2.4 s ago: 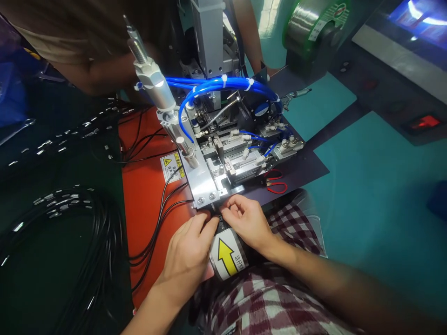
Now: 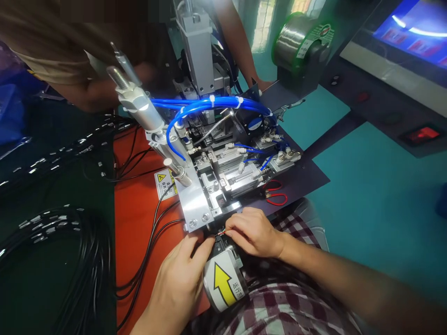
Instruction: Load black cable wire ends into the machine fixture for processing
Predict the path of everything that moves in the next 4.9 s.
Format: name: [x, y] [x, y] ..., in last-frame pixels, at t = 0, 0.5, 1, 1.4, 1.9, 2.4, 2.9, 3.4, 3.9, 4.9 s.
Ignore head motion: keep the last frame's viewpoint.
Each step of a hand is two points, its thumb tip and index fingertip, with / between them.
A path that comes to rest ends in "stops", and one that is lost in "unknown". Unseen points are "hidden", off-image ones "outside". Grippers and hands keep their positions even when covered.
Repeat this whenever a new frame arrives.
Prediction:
black cable with stripped wire ends: [219, 234] [221, 233] [220, 233] [220, 233] [217, 232] [216, 229] [216, 230] [216, 231] [220, 231] [186, 244]
left hand: [201, 254]/[214, 239] [205, 253]/[218, 234] [204, 254]/[218, 233] [202, 253]/[217, 234] [203, 251]/[216, 238] [200, 254]/[212, 238] [202, 255]/[213, 240] [198, 257]/[213, 240] [209, 258]/[221, 237] [183, 282]/[191, 250]
right hand: [228, 233]/[228, 235] [224, 227]/[229, 235] [220, 225]/[228, 238] [225, 232]/[228, 235] [222, 228]/[227, 236] stops

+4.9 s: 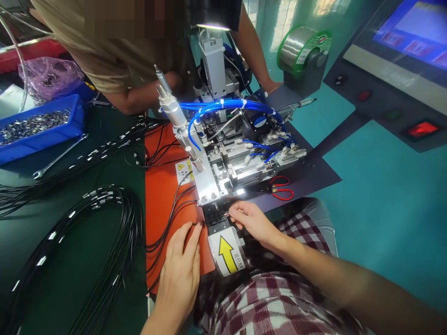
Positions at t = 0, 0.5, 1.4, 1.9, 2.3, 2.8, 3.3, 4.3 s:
black cable with stripped wire ends: [198, 223] [175, 222] stops
black cable with stripped wire ends: hidden hidden outside [177, 272] [213, 279] [222, 250] [230, 236] [227, 244]
left hand: [195, 247]/[201, 223] [190, 222]/[196, 207] outside/[106, 319] [154, 281]/[157, 271] [190, 303]/[190, 275] [227, 257]/[228, 240] [229, 242]/[235, 233] [227, 234]/[226, 243]
right hand: [226, 207]/[231, 215] [284, 208]/[280, 213] [234, 298]/[224, 297] [237, 284]/[227, 289] [220, 272]/[221, 266] [232, 248]/[228, 238] [239, 230]/[236, 232] [230, 243]/[236, 252]

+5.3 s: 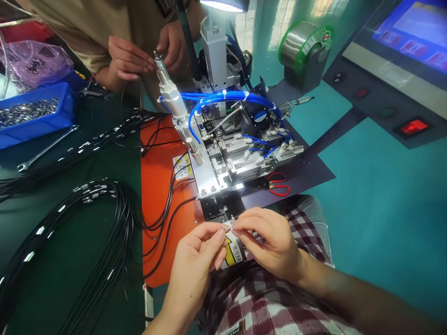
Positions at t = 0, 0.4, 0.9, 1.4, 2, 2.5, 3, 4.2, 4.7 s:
black cable with stripped wire ends: [228, 230] [229, 232] [230, 237] [231, 234] [231, 234] [240, 241] [225, 231] stops
left hand: [227, 229]/[228, 233] [229, 231]/[229, 236] [231, 236]/[230, 242] [230, 235]/[229, 240] [232, 235]/[231, 237] [243, 244]/[240, 244] [227, 228]/[224, 234] [228, 231]/[224, 235] [228, 230]/[226, 238]
right hand: [239, 231]/[234, 231] [236, 233]/[235, 234] [237, 234]/[236, 239] [236, 232]/[236, 232] [240, 238]/[239, 243] [241, 234]/[247, 244] [230, 230]/[231, 233] stops

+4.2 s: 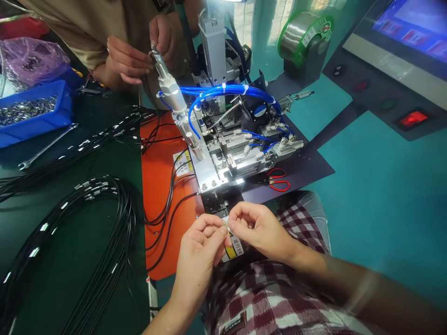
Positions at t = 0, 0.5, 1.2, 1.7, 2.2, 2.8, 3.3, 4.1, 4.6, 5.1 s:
black cable with stripped wire ends: [226, 224] [227, 224] [227, 225] [228, 225] [226, 224] [222, 208] [221, 203] stops
left hand: [229, 224]/[225, 228] [229, 223]/[227, 231] [228, 223]/[226, 234] [232, 224]/[228, 231] [229, 223]/[227, 233] [212, 220]/[221, 209] [208, 215]/[217, 205] stops
right hand: [228, 223]/[230, 228] [228, 220]/[233, 226] [230, 217]/[232, 224] [231, 221]/[233, 227] [230, 221]/[231, 226] [227, 201]/[234, 207] [224, 199]/[229, 203] [226, 198]/[232, 203] stops

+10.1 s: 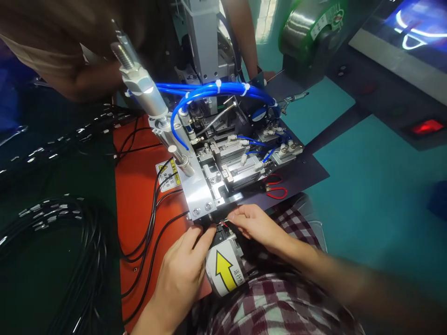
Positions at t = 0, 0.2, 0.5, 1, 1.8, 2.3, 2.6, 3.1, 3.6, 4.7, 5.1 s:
black cable with stripped wire ends: [220, 224] [220, 224] [221, 222] [221, 222] [223, 222] [223, 221] [224, 221] [223, 221] [222, 222] [220, 223] [223, 237]
left hand: [204, 243]/[214, 228] [203, 243]/[214, 229] [202, 244]/[215, 229] [204, 242]/[215, 228] [205, 244]/[220, 225] [205, 243]/[219, 225] [205, 243]/[220, 223] [204, 244]/[221, 224] [204, 244]/[220, 226] [204, 246]/[217, 229] [216, 256]/[221, 238]
right hand: [226, 217]/[234, 226] [231, 223]/[233, 228] [228, 226]/[228, 232] [229, 222]/[231, 228] [231, 222]/[232, 226] [230, 226]/[231, 231] [223, 230]/[229, 233] [223, 217]/[228, 225] [224, 220]/[228, 226] [225, 219]/[229, 227] [228, 233]/[234, 239]

